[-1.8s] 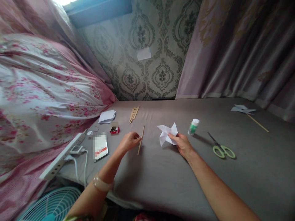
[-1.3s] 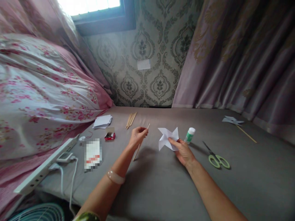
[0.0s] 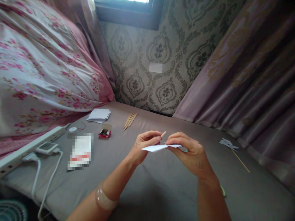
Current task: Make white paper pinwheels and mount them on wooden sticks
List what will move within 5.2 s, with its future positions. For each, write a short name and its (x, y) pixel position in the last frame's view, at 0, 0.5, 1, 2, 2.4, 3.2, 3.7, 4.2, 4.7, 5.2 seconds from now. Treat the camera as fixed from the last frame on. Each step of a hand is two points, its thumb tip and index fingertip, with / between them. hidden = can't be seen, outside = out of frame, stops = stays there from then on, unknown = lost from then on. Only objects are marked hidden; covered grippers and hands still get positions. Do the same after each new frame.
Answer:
white paper pinwheel: (160, 147) (164, 145) (164, 145) (163, 146) (162, 145) (170, 137) (175, 133) stops
left hand: (161, 139)/(161, 135) (162, 142)/(162, 139) (162, 142)/(163, 140) (162, 143)/(163, 141) (162, 143)/(163, 141) (166, 145)/(170, 140) (179, 137)/(177, 134) (178, 137)/(177, 135) (179, 136)/(177, 134) (177, 135)/(174, 134)
right hand: (167, 145)/(166, 145) (169, 144)/(169, 143) (170, 143)/(170, 143) (170, 144)/(170, 144) (170, 144)/(170, 143) (170, 139)/(169, 136) (177, 135)/(175, 132) (177, 135)/(177, 135) (177, 134)/(177, 135) (175, 132)/(173, 133)

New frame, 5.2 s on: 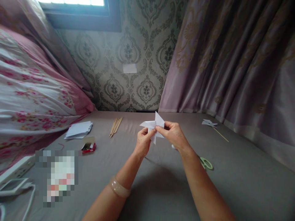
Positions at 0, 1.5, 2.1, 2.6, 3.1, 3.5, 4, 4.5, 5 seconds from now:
white paper pinwheel: (155, 126) (155, 127) (156, 128) (155, 127) (156, 125) (160, 124) (158, 120) (148, 117) (150, 117)
wooden stick: hidden hidden hidden hidden hidden (152, 143) (154, 141) (146, 137) (147, 138)
left hand: (157, 129)/(156, 128) (158, 129)/(157, 129) (157, 130)/(156, 134) (156, 129)/(155, 134) (156, 129)/(157, 132) (156, 151)/(155, 146) (157, 151)/(157, 150) (151, 148)/(148, 146) (150, 148)/(148, 146)
right hand: (155, 127)/(155, 128) (156, 127)/(158, 130) (157, 129)/(157, 130) (156, 128)/(156, 129) (157, 127)/(157, 127) (161, 124)/(162, 127) (168, 118)/(164, 120) (165, 125)/(160, 119) (156, 133)/(149, 133)

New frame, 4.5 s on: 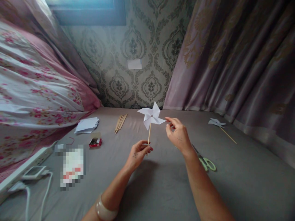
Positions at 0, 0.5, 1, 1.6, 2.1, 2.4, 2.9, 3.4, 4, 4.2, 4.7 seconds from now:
white paper pinwheel: (152, 115) (153, 115) (156, 117) (156, 117) (156, 117) (160, 119) (159, 119) (159, 119) (160, 120) (159, 119) (148, 115)
right hand: (168, 125)/(163, 118) (159, 133)/(152, 131) (170, 127)/(167, 120) (170, 128)/(166, 121) (165, 133)/(159, 132) (174, 128)/(172, 118) (174, 127)/(170, 122) (175, 127)/(171, 119) (177, 130)/(172, 121) (172, 139)/(164, 136) (155, 149)/(155, 152)

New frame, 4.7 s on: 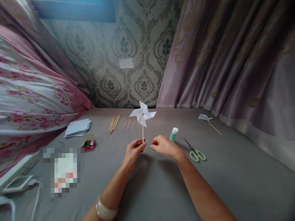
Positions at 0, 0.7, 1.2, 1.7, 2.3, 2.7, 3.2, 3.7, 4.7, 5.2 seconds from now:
white paper pinwheel: (143, 114) (138, 116) (138, 117) (164, 101) (197, 110) (194, 113) stops
wooden stick: (143, 134) (144, 135) (145, 136) (169, 125) (204, 126) (201, 124) (200, 123) stops
right hand: (151, 146)/(151, 149) (148, 151)/(148, 150) (150, 152)/(148, 151) (171, 139)/(170, 139) (208, 134)/(206, 134) (207, 131)/(205, 131) (204, 128)/(205, 128) (202, 127)/(205, 127) (206, 128)/(204, 128) (206, 129)/(204, 128)

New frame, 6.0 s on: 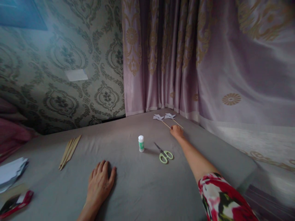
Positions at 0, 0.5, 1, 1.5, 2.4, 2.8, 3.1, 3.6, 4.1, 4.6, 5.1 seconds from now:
white square paper sheet: hidden hidden hidden hidden hidden hidden hidden hidden (6, 178) (5, 177) outside
left hand: (113, 169)/(108, 162) (113, 169)/(108, 163) (113, 168)/(108, 162) (113, 168)/(108, 162) (113, 169)/(109, 164) (114, 172)/(111, 170) (110, 180)/(110, 179) (5, 187)/(16, 183) (9, 189)/(14, 180) (15, 183)/(14, 180) outside
right hand: (171, 129)/(171, 129) (173, 130)/(171, 129) (172, 130)/(171, 130) (172, 131)/(170, 131) (161, 143)/(160, 147) (132, 161)/(134, 166) (115, 172)/(116, 173) (113, 178)/(114, 177) stops

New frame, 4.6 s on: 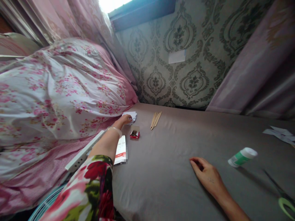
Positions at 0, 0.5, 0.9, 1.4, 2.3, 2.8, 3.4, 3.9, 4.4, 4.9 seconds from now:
green-handled scissors: (285, 200) (285, 200) (285, 200) (285, 200) (291, 200) outside (254, 182) (209, 170) (204, 179) (203, 179)
white square paper sheet: (131, 115) (133, 107) (161, 118) (180, 139) (181, 146) (183, 139) (188, 128) (185, 128) (191, 133) (194, 137)
left hand: (133, 120)/(132, 119) (128, 107)/(128, 107) (154, 120)/(155, 120) (174, 134)/(173, 136) (175, 141)/(173, 144) unknown
right hand: (192, 161)/(189, 161) (192, 160)/(188, 160) (192, 159)/(187, 158) (198, 171)/(192, 166) (289, 206)/outside outside (240, 189)/(246, 189) (199, 167)/(206, 178) (194, 177)/(204, 190) (193, 177)/(204, 192)

